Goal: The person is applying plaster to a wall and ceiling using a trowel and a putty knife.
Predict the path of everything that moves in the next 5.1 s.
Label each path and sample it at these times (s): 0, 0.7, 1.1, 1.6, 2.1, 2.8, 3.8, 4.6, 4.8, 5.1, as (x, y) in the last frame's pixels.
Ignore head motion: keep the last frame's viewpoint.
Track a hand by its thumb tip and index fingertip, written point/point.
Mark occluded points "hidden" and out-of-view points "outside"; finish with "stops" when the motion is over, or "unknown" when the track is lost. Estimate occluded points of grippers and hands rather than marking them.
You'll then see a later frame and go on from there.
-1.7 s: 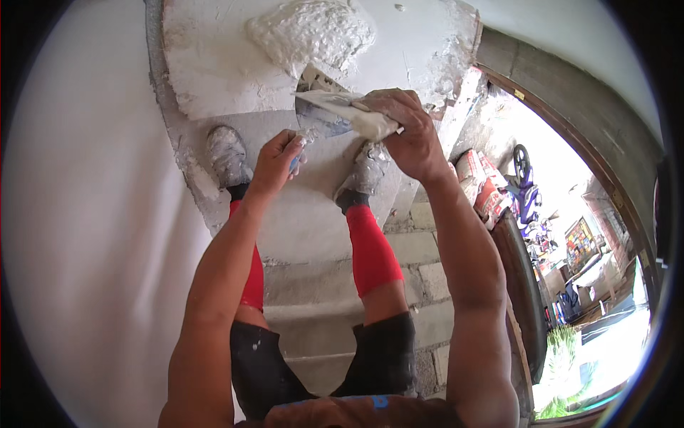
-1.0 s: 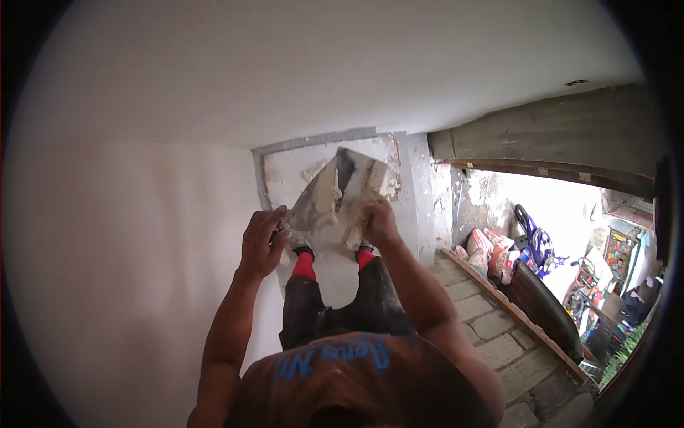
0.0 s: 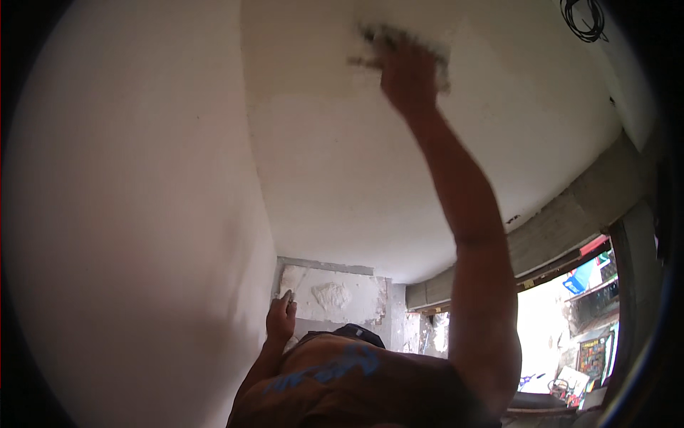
rectangular plastering trowel: (401, 56) (388, 68) (452, 71) (394, 168) (385, 221) (429, 48) (431, 136) (394, 69) (382, 5) (355, 168)
wide putty knife with blue handle: (296, 285) (306, 276) (294, 272) (315, 243) (319, 229) (301, 269) (297, 273) (285, 278) (281, 288) (278, 281)
left hand: (294, 305)/(289, 293) (300, 300)/(295, 287) (288, 300)/(282, 287) (304, 266)/(310, 260) (307, 267)/(313, 252) (295, 296)/(289, 281) (290, 301)/(284, 286) (280, 307)/(274, 294) stops
right hand: (390, 63)/(383, 44) (376, 76)/(369, 61) (440, 77)/(430, 57) (402, 179)/(395, 158) (387, 232)/(384, 217) (427, 52)/(423, 39) (427, 142)/(423, 124) (390, 79)/(381, 58) (375, 9)/outside (347, 179)/(337, 163)

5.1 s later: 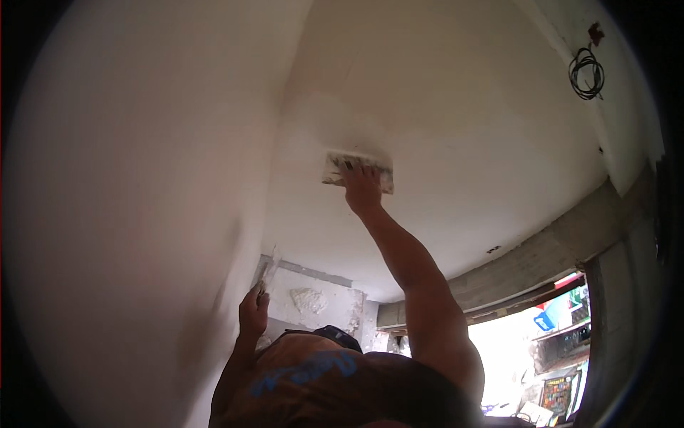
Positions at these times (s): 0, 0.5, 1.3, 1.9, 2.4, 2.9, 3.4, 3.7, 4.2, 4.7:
rectangular plastering trowel: (359, 172) (323, 238) (359, 103) (314, 148) (312, 94) (318, 87) (418, 42) (361, 158) (318, 51) (320, 55)
wide putty knife with blue handle: (269, 270) (285, 244) (276, 261) (276, 273) (279, 286) (288, 274) (300, 303) (288, 309) (284, 293) (286, 293)
left hand: (266, 295)/(261, 283) (275, 263)/(287, 260) (269, 289)/(264, 275) (269, 301)/(263, 286) (274, 309)/(269, 295) (287, 300)/(278, 289) (308, 314)/(299, 304) (297, 318)/(287, 309) (292, 317)/(282, 308) (294, 312)/(284, 304)
right hand: (350, 181)/(343, 165) (331, 247)/(320, 235) (358, 116)/(354, 91) (298, 154)/(299, 140) (314, 119)/(296, 110) (319, 110)/(301, 99) (409, 48)/(405, 28) (354, 163)/(342, 154) (327, 70)/(300, 68) (326, 72)/(304, 66)

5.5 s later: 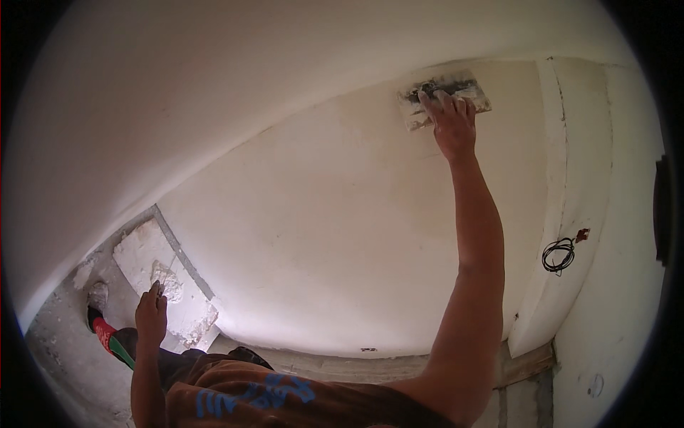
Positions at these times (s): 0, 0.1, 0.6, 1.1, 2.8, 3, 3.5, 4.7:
rectangular plastering trowel: (444, 100) (448, 93) (391, 248) (281, 281) (237, 257) (249, 265) (255, 270) (405, 55)
wide putty knife with blue handle: (166, 273) (173, 269) (195, 245) (284, 242) (295, 322) (277, 308) (313, 282) (231, 372)
left hand: (162, 300)/(156, 283) (166, 300)/(160, 284) (179, 274)/(177, 265) (250, 285)/(250, 276) (229, 234)/(236, 235) (246, 245)/(249, 245) (258, 238)/(262, 244) (414, 75)/(408, 61)
right hand: (440, 115)/(422, 93) (445, 109)/(428, 88) (387, 261)/(385, 243) (282, 300)/(280, 283) (296, 354)/(309, 339) (274, 341)/(288, 336) (309, 318)/(323, 302) (238, 393)/(245, 386)

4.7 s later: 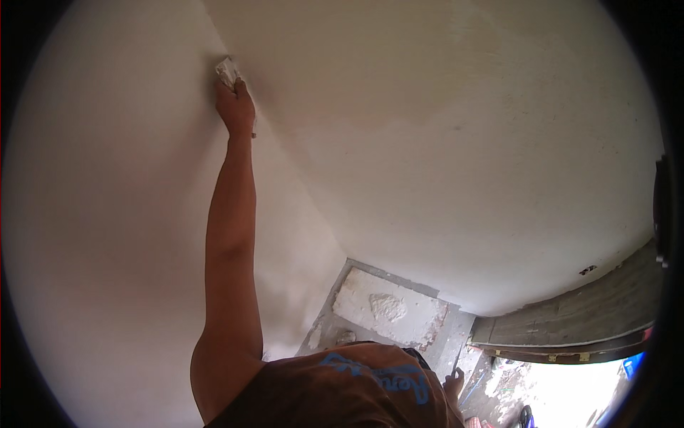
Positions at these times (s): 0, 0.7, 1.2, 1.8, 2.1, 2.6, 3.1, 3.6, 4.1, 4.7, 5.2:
rectangular plastering trowel: (235, 88) (228, 65) (279, 41) (238, 21) (254, 15) (294, 97) (261, 69) (225, 56) (246, 61) (264, 0) (345, 185)
wide putty knife with blue handle: (457, 362) (465, 348) (458, 353) (452, 350) (460, 360) (450, 355) (451, 357) (447, 360) (448, 363) (455, 350) (448, 364)
left hand: (255, 74)/(246, 77) (225, 53)/(219, 51) (286, 47)/(274, 38) (247, 29)/(258, 3) (260, 25)/outside (299, 108)/(310, 87) (268, 81)/(266, 50) (228, 48)/(229, 52) (251, 55)/(245, 60) (270, 13)/outside (346, 182)/(354, 165)
right hand: (463, 382)/(473, 372) (454, 365)/(461, 355) (451, 368)/(458, 360) (448, 366)/(456, 357) (451, 371)/(458, 367) (444, 371)/(452, 363) (444, 374)/(452, 365) (441, 375)/(448, 368) (444, 377)/(449, 370) (450, 366)/(455, 359) (445, 377)/(449, 371)

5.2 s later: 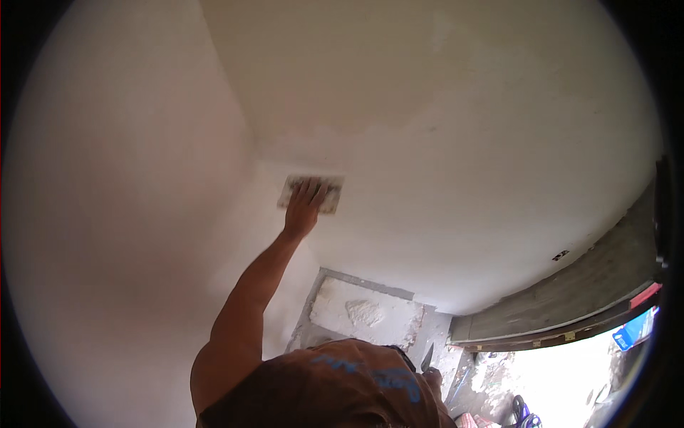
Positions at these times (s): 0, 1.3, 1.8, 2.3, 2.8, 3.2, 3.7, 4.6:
rectangular plastering trowel: (311, 194) (248, 48) (275, 143) (250, 147) (313, 163) (272, 75) (271, 148) (294, 202)
left hand: (311, 191)/(319, 174) (249, 59)/(257, 26) (279, 149)/(286, 127) (262, 157)/(251, 146) (313, 167)/(315, 144) (270, 83)/(280, 53) (278, 155)/(278, 134) (296, 212)/(292, 196)

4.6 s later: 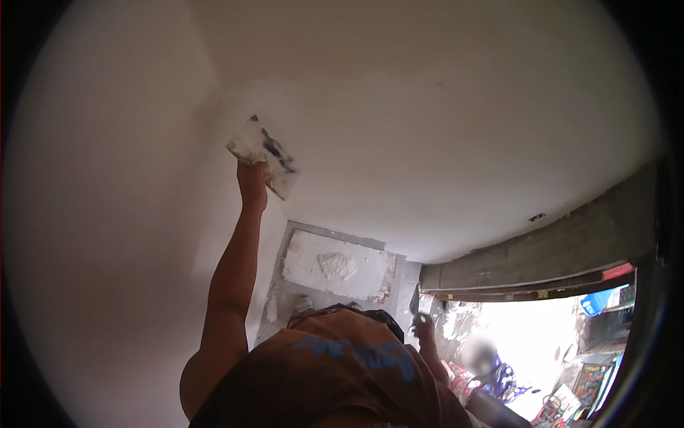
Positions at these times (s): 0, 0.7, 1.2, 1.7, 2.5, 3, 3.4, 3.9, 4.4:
rectangular plastering trowel: (264, 156) (329, 204) (314, 215) outside outside outside (366, 39) hidden (351, 118)
wide putty knife with blue handle: (415, 304) (366, 211) (355, 225) (407, 262) (404, 295) (411, 301) (407, 308) (414, 302) (410, 299)
left hand: (267, 167)/(260, 150) (310, 192)/(314, 180) (295, 190)/(311, 183) outside (370, 3)/outside outside (361, 53)/(391, 29) unknown
right hand: (415, 317)/(417, 313) (378, 252)/(383, 232) (391, 239)/(378, 243) (408, 278)/(405, 278) (401, 307)/(400, 309) (405, 312)/(404, 315) (403, 317)/(402, 319) (409, 312)/(408, 315) (406, 309)/(404, 312)

